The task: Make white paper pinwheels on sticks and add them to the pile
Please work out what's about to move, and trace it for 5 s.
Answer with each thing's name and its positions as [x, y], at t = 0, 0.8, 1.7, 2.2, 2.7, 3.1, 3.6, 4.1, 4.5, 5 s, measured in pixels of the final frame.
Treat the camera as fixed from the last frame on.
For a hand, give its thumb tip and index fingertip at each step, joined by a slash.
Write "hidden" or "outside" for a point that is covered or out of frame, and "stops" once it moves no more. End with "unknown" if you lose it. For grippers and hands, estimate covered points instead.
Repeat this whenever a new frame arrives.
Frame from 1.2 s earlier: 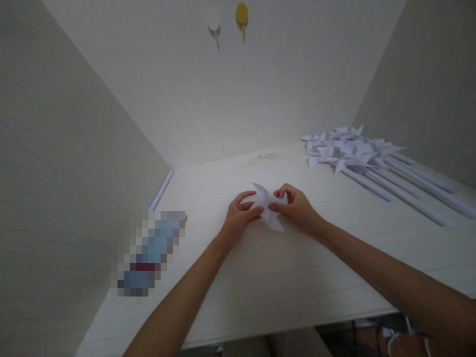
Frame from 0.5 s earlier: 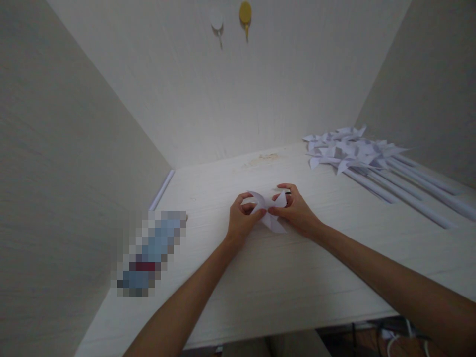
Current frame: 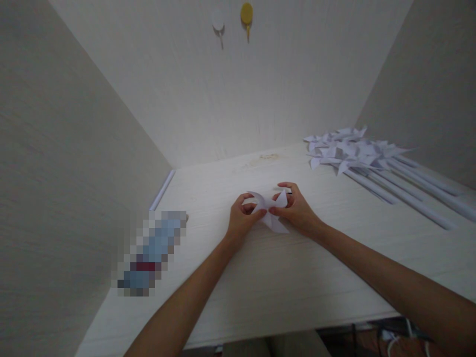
white paper pinwheel head: [268, 209] [231, 256] [239, 203] [253, 196] [258, 198] stops
left hand: [268, 210]/[257, 197] [225, 245]/[248, 225] [242, 204]/[241, 196] [251, 201]/[240, 200] [255, 202]/[244, 199] stops
right hand: [270, 210]/[280, 187] [210, 197]/[212, 197] [263, 176]/[264, 175] [266, 206]/[262, 208] [266, 206]/[264, 209] [267, 206]/[264, 207] [267, 206]/[264, 208] [267, 206]/[265, 209] [267, 208]/[265, 212] [266, 209]/[267, 214]

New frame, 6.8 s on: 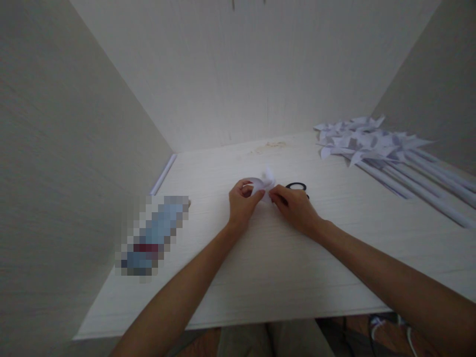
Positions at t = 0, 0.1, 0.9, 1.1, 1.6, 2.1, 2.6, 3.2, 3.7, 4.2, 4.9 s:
right hand: [274, 195]/[272, 201] [273, 194]/[273, 201] [275, 191]/[270, 194] [276, 193]/[269, 196] [273, 193]/[270, 196] [272, 195]/[271, 197] [274, 194]/[272, 199] [273, 196]/[272, 201] [273, 195]/[271, 199] [275, 195]/[268, 188] [276, 197]/[267, 192]

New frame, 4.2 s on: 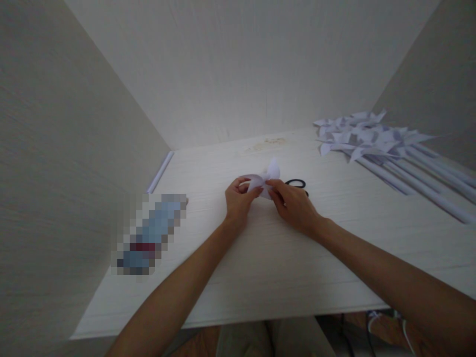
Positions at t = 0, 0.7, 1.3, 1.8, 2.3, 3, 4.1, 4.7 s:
right hand: [273, 192]/[266, 185] [274, 194]/[265, 189] [274, 195]/[264, 191] [274, 194]/[270, 191] [272, 191]/[275, 191] [274, 191]/[271, 193] [274, 196]/[274, 200] [274, 191]/[271, 193]

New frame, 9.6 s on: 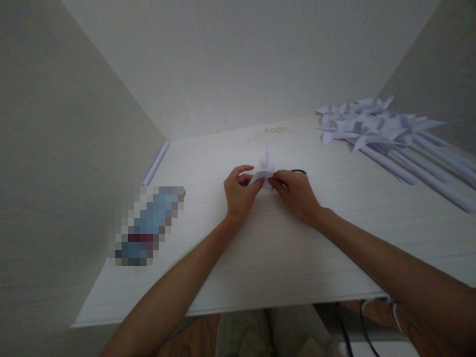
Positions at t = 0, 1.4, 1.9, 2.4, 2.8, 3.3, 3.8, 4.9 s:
right hand: [271, 181]/[270, 187] [273, 179]/[269, 183] [273, 181]/[271, 186] [274, 181]/[273, 190] [272, 182]/[271, 189] [271, 182]/[272, 189] [270, 180]/[270, 185] [280, 175]/[273, 181]

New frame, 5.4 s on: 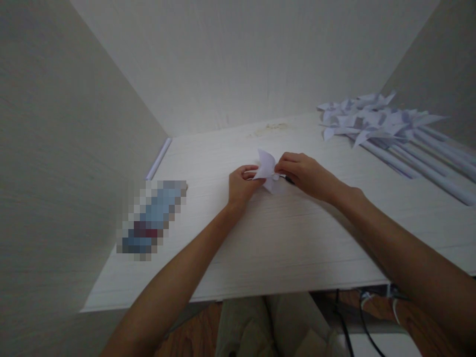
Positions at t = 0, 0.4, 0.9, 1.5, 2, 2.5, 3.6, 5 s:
left hand: [267, 178]/[260, 168] [263, 175]/[253, 165] [271, 184]/[256, 170] [264, 180]/[257, 171] [254, 195]/[245, 184] [273, 191]/[257, 182] [266, 175]/[263, 167] [264, 174]/[264, 168]

